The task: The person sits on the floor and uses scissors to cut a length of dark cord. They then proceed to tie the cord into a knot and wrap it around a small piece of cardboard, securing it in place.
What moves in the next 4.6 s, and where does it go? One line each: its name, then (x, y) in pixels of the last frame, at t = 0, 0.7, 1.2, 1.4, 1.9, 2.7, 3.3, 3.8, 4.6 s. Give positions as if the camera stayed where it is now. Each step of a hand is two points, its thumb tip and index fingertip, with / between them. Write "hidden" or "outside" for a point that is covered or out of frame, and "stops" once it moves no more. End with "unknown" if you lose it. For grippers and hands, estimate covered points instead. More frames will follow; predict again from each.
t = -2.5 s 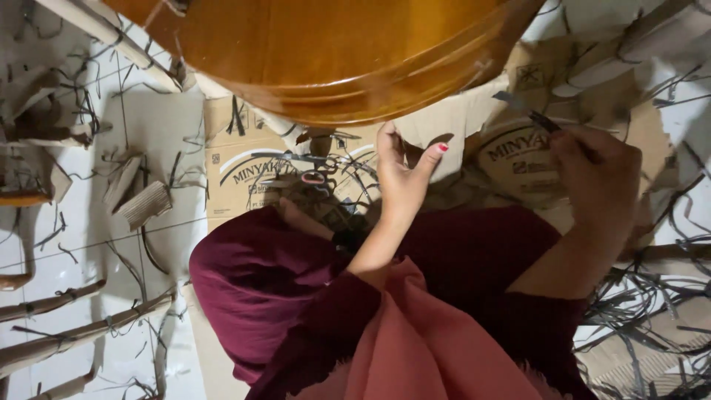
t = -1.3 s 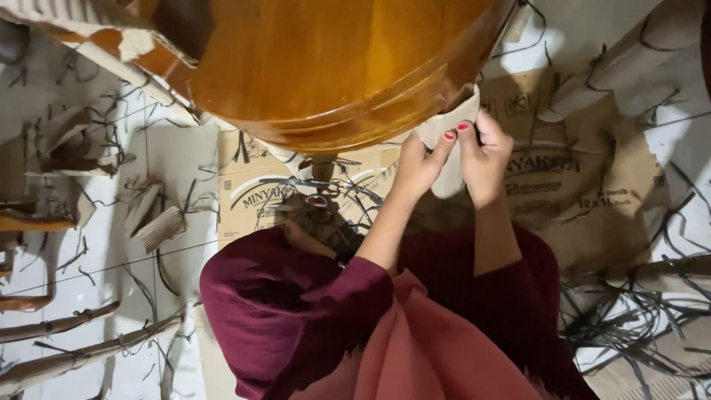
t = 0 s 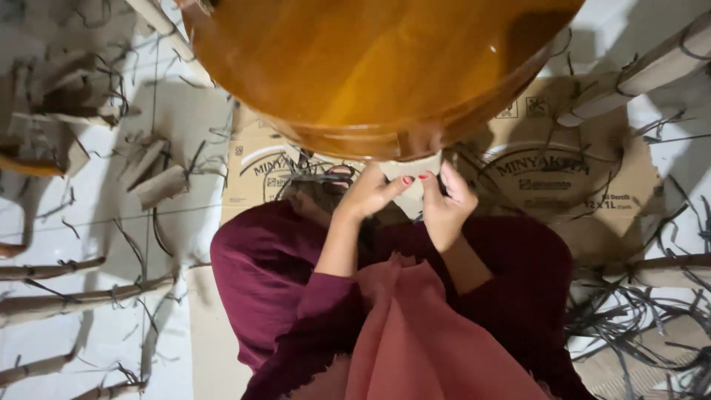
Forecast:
round wooden table: (378, 64) (370, 74) (367, 84) stops
dark cord: (442, 187) (438, 163) (364, 163) (362, 164) (374, 173) (437, 167) (419, 183) (407, 185) hidden
small piece of cardboard wrap: (412, 180) (401, 181) (410, 178) (408, 180) (400, 185) (403, 177) (400, 168) (393, 170) (393, 170)
left hand: (419, 172)/(416, 175) (402, 173)/(398, 164) (393, 153)/(384, 153) (385, 153)/(374, 161) (389, 166)/(385, 159) (400, 180)/(412, 179) (405, 180)/(413, 179) (404, 181)/(392, 165) (389, 193)/(390, 191)
right hand: (423, 172)/(439, 155) (400, 171)/(429, 160) (403, 175)/(416, 134) (405, 174)/(424, 137) (392, 168)/(441, 163) (458, 168)/(454, 167) (428, 184)/(409, 193) (410, 188)/(407, 176) (435, 180)/(434, 177)

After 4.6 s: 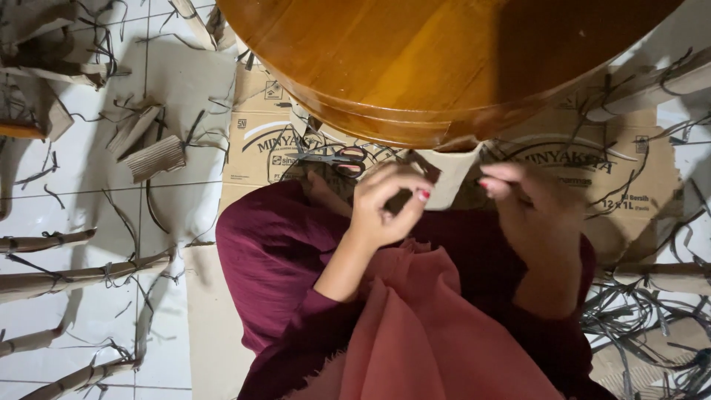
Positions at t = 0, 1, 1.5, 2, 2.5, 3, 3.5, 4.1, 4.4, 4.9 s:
dark cord: hidden (427, 180) (422, 197) (423, 196) (421, 189) (426, 196) (422, 186) (416, 206) (412, 206) (420, 208)
left hand: (432, 187)/(431, 185) (421, 194)/(421, 179) (413, 199)/(416, 179) (418, 195)/(417, 189) (414, 194)/(384, 161) (420, 195)/(415, 186) (415, 184)/(415, 186) (414, 206)/(424, 216) (420, 194)/(427, 189) (418, 194)/(435, 200)
right hand: (479, 175)/(480, 171) (417, 210)/(414, 216) (422, 203)/(422, 204) (435, 187)/(440, 189) (421, 197)/(428, 187) (433, 192)/(432, 200) (426, 191)/(427, 187) (404, 245)/(402, 254) (413, 277)/(396, 292) (446, 198)/(443, 189)

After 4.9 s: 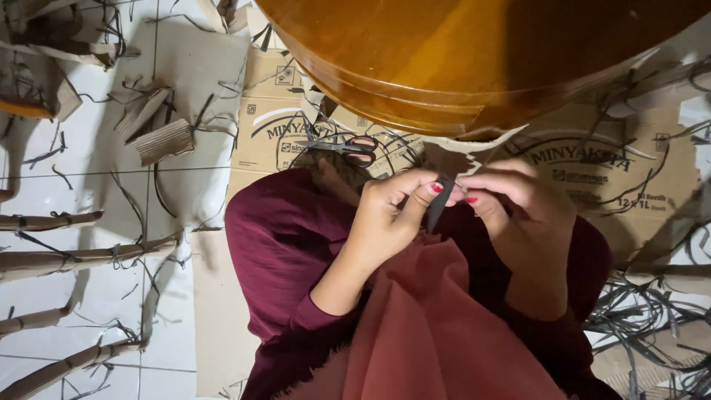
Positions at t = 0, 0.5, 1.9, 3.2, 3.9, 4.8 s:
dark cord: (440, 198) (450, 193) (459, 177) (461, 185) (449, 188) (478, 169)
small piece of cardboard wrap: (464, 153) (464, 153) (464, 153) (464, 153) (464, 153) (482, 153)
left hand: (439, 183)/(456, 190) (447, 181)/(457, 181) (428, 168)/(437, 168) (394, 173)/(398, 176) (462, 204)/(459, 207) (468, 171)/(431, 145)
right hand: (468, 188)/(465, 179) (467, 179)/(467, 179) (496, 169)/(488, 168) (572, 205)/(555, 201) (461, 202)/(460, 186) (580, 153)/(571, 134)

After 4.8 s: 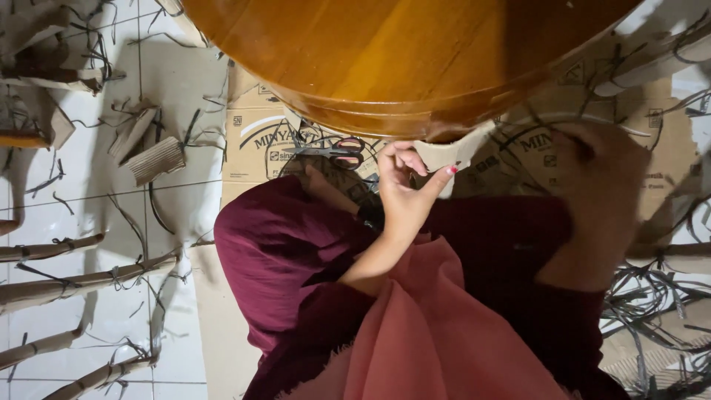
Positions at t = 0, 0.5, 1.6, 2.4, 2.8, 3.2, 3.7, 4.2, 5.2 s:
dark cord: (459, 166) (458, 157) (512, 166) (367, 138) (372, 150) (410, 157) (466, 168) (482, 159) (435, 153)
left hand: (448, 169)/(407, 146) (450, 161)/(408, 137) (442, 161)/(409, 179) (343, 145)/(340, 130) (353, 167)/(361, 170) (456, 222)/(477, 226) (450, 172)/(456, 166) (455, 165)/(460, 160) (459, 171)/(452, 180)
right hand: (561, 141)/(550, 123) (506, 117)/(493, 119) (481, 172)/(491, 162) (412, 144)/(457, 162) (426, 130)/(455, 150) (415, 158)/(452, 165) (489, 165)/(473, 158) (495, 188)/(488, 191) (463, 176)/(470, 169)

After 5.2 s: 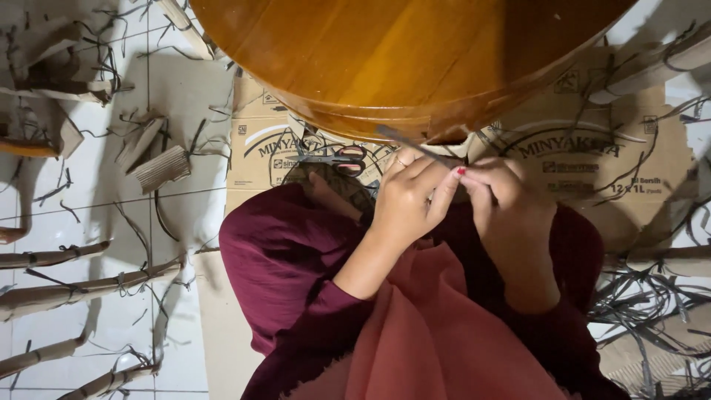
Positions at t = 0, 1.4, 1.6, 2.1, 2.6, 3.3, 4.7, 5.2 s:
dark cord: (435, 154) (448, 167) (449, 181) (454, 161) (441, 158) hidden (472, 170) (469, 175)
left hand: (459, 171)/(453, 179) (442, 184)/(439, 175) (445, 195)/(451, 193) (446, 184)/(466, 196) (402, 160)/(420, 172) (511, 181)/(517, 188) (444, 172)/(458, 165) (453, 171)/(454, 166)
right hand: (463, 176)/(469, 169) (453, 172)/(451, 168) (461, 169)/(468, 166) (486, 158)/(477, 150) (498, 132)/(509, 145) (477, 172)/(483, 178) (483, 193)/(481, 195) (517, 154)/(518, 139)

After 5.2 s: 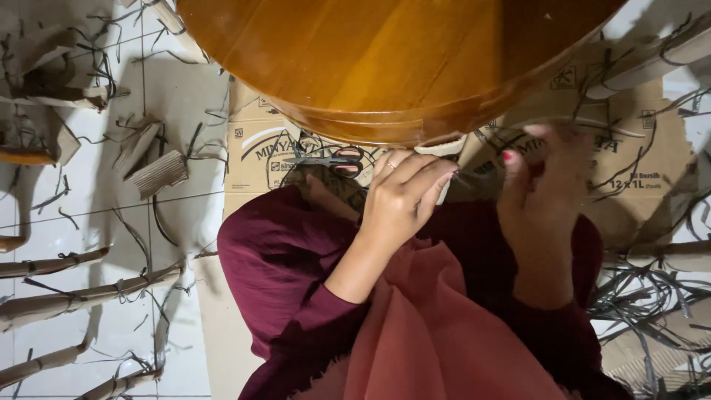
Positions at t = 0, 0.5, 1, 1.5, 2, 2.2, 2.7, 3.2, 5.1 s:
dark cord: (467, 174) (452, 168) (462, 181) (473, 195) (448, 168) (448, 168) (446, 165) (440, 169) hidden
left hand: (450, 171)/(451, 166) (446, 169)/(449, 164) (447, 185)/(452, 183) (463, 193)/(471, 185) (440, 170)/(444, 165) (439, 169)/(441, 164) (436, 166)/(434, 164) (434, 165)/(431, 171) (485, 265)/(508, 245)
right hand: (515, 153)/(515, 137) (450, 169)/(454, 164) (467, 167)/(463, 169) (458, 176)/(452, 176) (454, 175)/(451, 165) (454, 176)/(454, 164) (453, 173)/(454, 159) (442, 172)/(442, 166) (419, 182)/(414, 185)

